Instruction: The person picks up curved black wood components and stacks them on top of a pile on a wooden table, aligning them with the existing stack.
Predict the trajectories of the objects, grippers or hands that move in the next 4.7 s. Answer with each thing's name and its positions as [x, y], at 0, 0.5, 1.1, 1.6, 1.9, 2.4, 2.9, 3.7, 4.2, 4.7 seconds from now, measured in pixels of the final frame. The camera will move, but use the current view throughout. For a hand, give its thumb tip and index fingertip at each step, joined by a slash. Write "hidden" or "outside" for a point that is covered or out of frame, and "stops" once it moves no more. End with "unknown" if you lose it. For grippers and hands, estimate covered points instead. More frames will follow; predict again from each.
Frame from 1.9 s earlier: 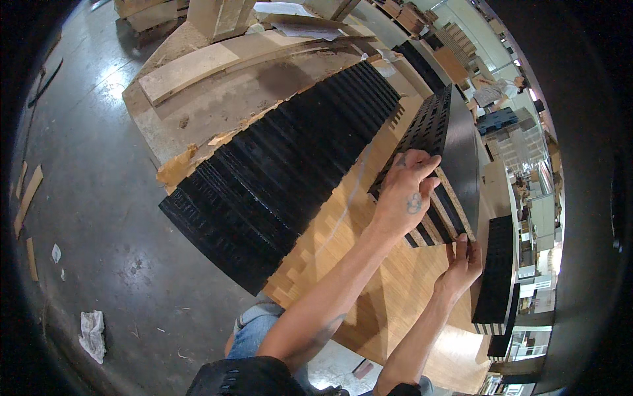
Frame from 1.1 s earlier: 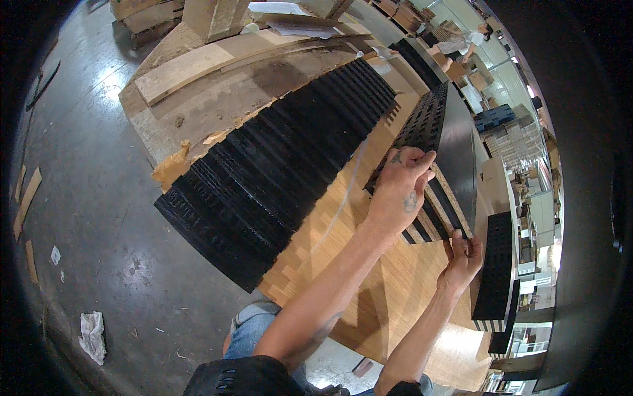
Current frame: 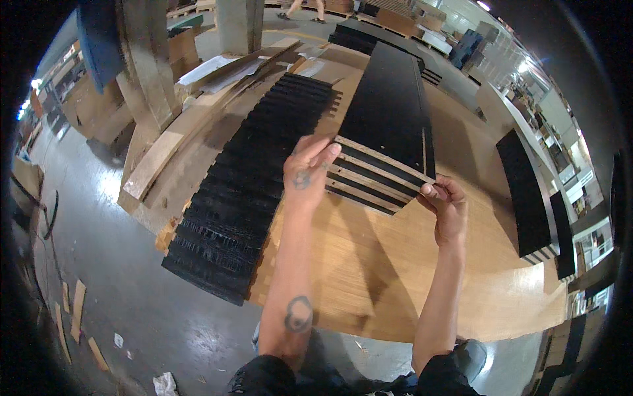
stack of black wood panels: [388, 119] [401, 119] [405, 117] [403, 120] [398, 118] [396, 115] [397, 116] [400, 117] stops
left hand: [339, 148]/[335, 136] [319, 147]/[311, 139] [314, 144]/[305, 135] [316, 145]/[308, 137] [316, 148]/[317, 145] [312, 151]/[312, 145] [314, 148]/[309, 141] [314, 149]/[301, 138] [316, 149]/[303, 139] [302, 146]/[295, 139]
right hand: [425, 187]/[430, 180] [409, 191]/[423, 178] [405, 192]/[422, 179] [399, 194]/[421, 179] [405, 193]/[414, 178] [405, 188]/[409, 180] [405, 187]/[410, 180] [404, 191]/[412, 178] [409, 188]/[412, 178] [408, 183]/[410, 174]

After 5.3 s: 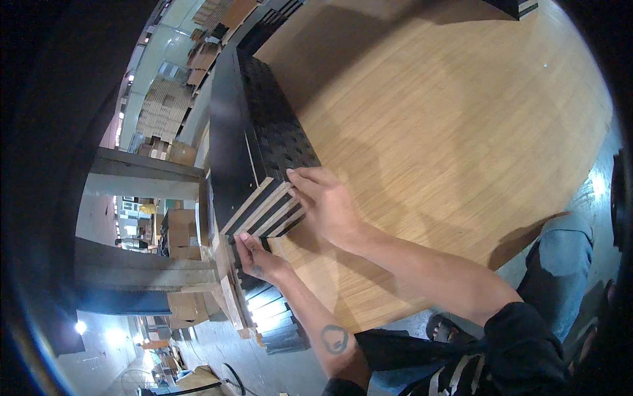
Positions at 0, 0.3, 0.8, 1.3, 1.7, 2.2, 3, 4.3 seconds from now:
stack of black wood panels: [242, 147] [242, 147] [243, 146] [243, 147] [242, 149] [241, 147] [241, 147] [236, 159]
right hand: [296, 192]/[292, 172] [296, 192]/[292, 173] [296, 189]/[292, 170] [297, 193]/[289, 169] [294, 194]/[288, 173] [290, 195]/[288, 171] [291, 195]/[288, 171] [305, 182]/[303, 167]

